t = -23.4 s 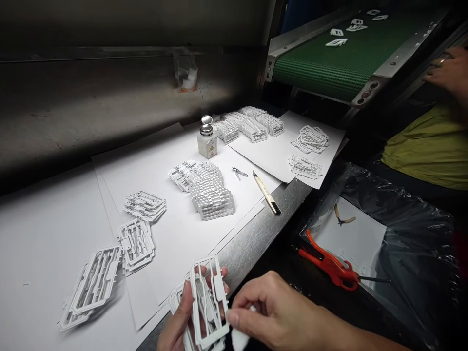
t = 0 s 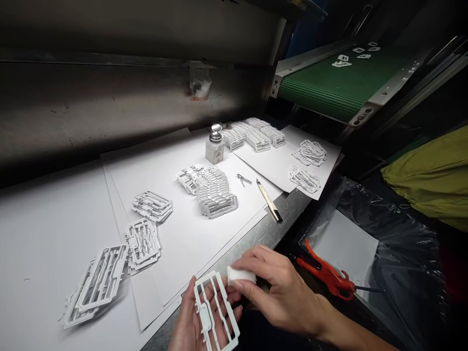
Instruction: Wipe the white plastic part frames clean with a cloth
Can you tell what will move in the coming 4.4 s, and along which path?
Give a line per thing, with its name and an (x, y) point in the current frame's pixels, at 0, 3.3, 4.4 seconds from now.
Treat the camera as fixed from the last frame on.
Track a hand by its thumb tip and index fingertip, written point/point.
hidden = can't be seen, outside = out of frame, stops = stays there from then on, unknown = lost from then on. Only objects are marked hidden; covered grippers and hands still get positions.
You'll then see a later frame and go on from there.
small white wiping cloth: (241, 276) (238, 253) (236, 323)
white plastic part frames: (216, 313) (218, 313) (209, 306)
left hand: (212, 281)/(225, 281) (211, 280)/(229, 276) (197, 275)/(217, 265)
right hand: (241, 282)/(232, 269) (238, 260)/(229, 249) (242, 332)/(230, 323)

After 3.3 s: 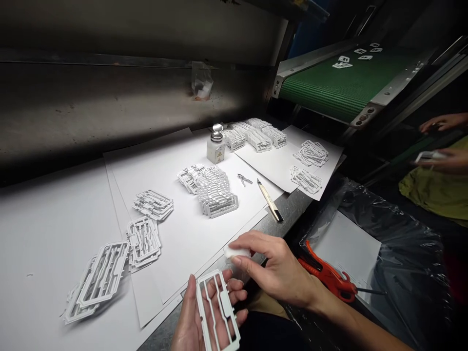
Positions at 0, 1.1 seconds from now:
small white wiping cloth: (238, 253) (235, 322)
white plastic part frames: (217, 312) (208, 305)
left hand: (210, 279)/(229, 275) (197, 274)/(216, 264)
right hand: (238, 259)/(229, 248) (241, 331)/(229, 322)

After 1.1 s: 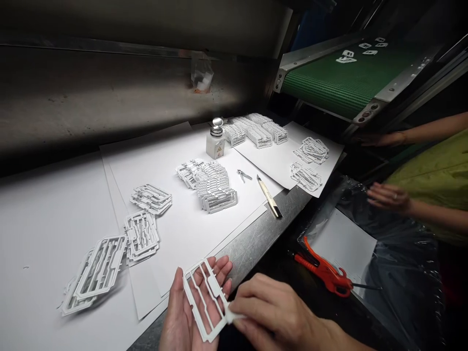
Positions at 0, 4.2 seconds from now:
white plastic part frames: (206, 298) (99, 266)
right hand: (239, 324)/(227, 316) (219, 326)/(226, 323)

